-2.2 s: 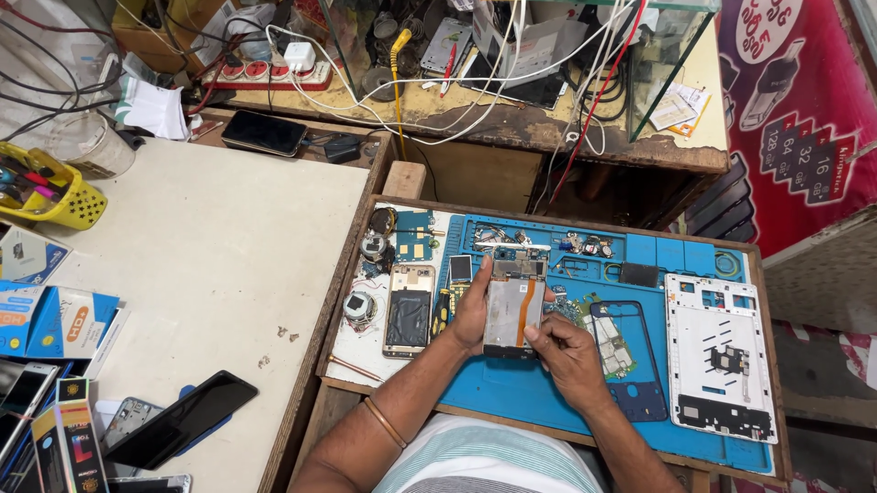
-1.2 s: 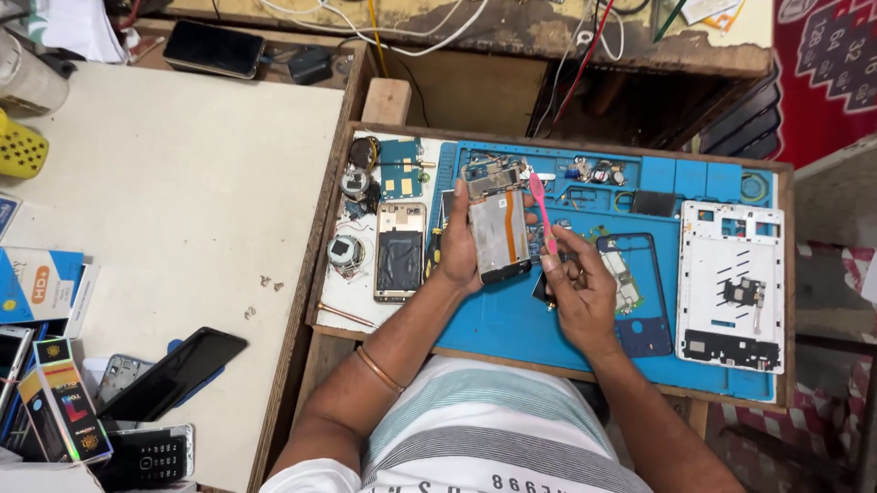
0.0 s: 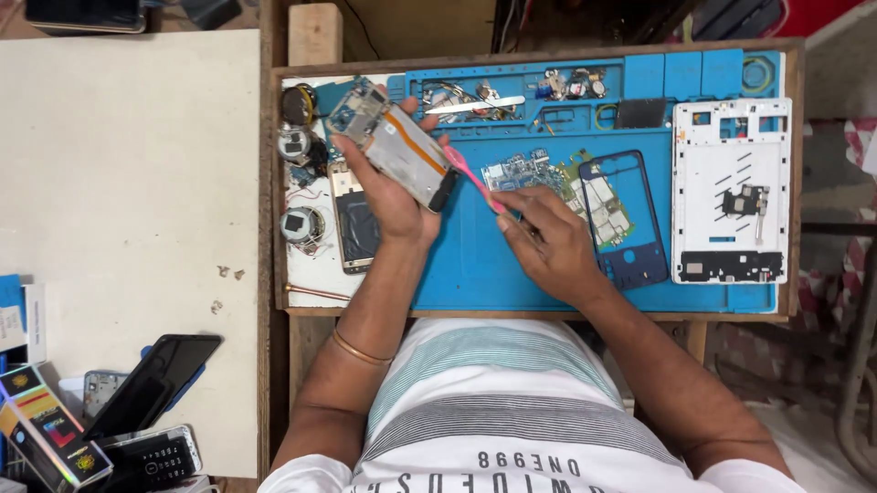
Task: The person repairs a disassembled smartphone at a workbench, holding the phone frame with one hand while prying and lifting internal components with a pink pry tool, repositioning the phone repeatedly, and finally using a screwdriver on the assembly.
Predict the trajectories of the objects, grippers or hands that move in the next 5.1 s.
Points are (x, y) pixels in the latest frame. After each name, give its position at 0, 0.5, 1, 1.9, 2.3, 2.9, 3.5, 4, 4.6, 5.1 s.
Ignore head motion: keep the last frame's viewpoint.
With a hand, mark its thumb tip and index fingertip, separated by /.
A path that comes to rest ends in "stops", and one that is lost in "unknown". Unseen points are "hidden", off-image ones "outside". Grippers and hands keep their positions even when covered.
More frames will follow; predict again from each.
disassembled smartphone with orange flex cable: (395, 144) (386, 146) (261, 146) (159, 166) (172, 157) (236, 138) (401, 131) (477, 156) (491, 170) (491, 165)
pink toothbrush-like tool: (478, 185) (473, 239) stops
black and yellow screwdriver: (400, 200) (400, 200) (400, 200) (400, 200) (400, 200) (402, 210) (563, 152) (580, 174) (549, 180) (550, 175)
left hand: (336, 144)/(389, 93) (324, 163)/(369, 95) (188, 198)/(225, 96) (93, 213)/(126, 129) (105, 207)/(129, 119) (150, 156)/(200, 73) (324, 104)/(421, 77) (433, 111)/(495, 89) (462, 121)/(516, 106) (464, 117)/(514, 94)
right hand: (504, 219)/(499, 193) (593, 166)/(589, 147) (708, 158)/(707, 149) (801, 217)/(778, 208) (807, 193)/(807, 185) (430, 214)/(391, 200) (554, 170)/(583, 141) (568, 183)/(594, 165) (536, 192)/(547, 165) (532, 190)/(543, 160)

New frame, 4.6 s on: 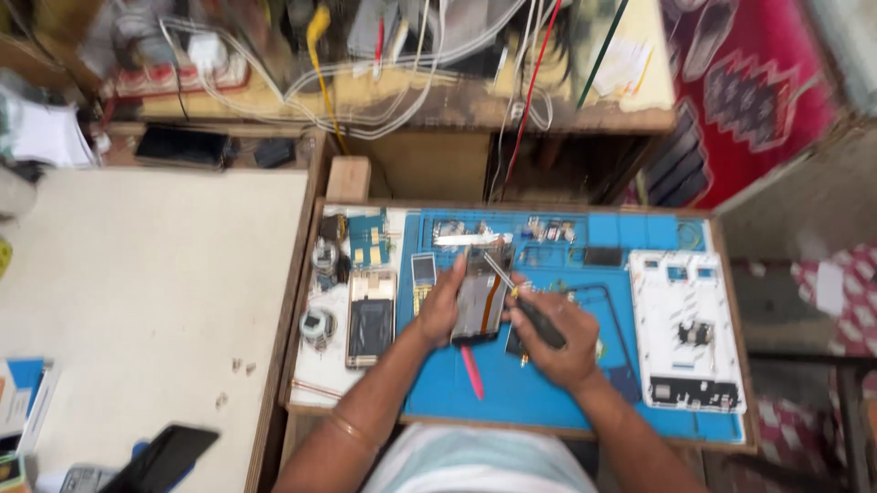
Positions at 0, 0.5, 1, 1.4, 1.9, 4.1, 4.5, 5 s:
disassembled smartphone with orange flex cable: (480, 294) (480, 291) (477, 290) (462, 274) (485, 288) (503, 268) (503, 274) (483, 292)
black and yellow screwdriver: (526, 305) (527, 302) (538, 300) (540, 273) hidden hidden hidden hidden
left hand: (456, 255)/(500, 245) (458, 252)/(498, 237) (458, 266)/(485, 240) (420, 252)/(461, 224) (460, 269)/(442, 214) outside (445, 217)/(450, 185) (437, 218)/(501, 221)
right hand: (516, 315)/(524, 293) (513, 313)/(521, 289) (524, 308)/(541, 293) (529, 288)/(528, 271) (515, 304)/(496, 312) (532, 293)/(511, 305) (537, 299)/(514, 308) (527, 308)/(517, 317)

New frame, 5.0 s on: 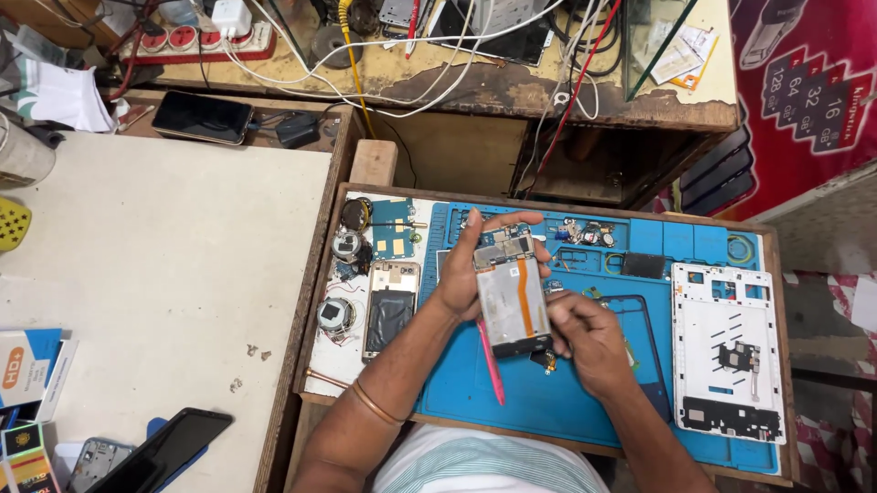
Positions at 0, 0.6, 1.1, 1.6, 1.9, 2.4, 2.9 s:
black and yellow screwdriver: hidden (586, 302) (616, 311) (579, 313) (579, 316) (558, 323) (556, 322)
left hand: (469, 210)/(537, 217) (466, 205)/(530, 219) (474, 213)/(546, 238) (489, 221)/(554, 248) (484, 220)/(552, 248) (481, 219)/(549, 245) (483, 211)/(542, 230)
right hand: (556, 310)/(543, 317) (581, 313)/(596, 296) (604, 318)/(614, 295) (565, 322)/(576, 295) (562, 323)/(571, 298) (547, 333)/(553, 306) (542, 328)/(550, 300)

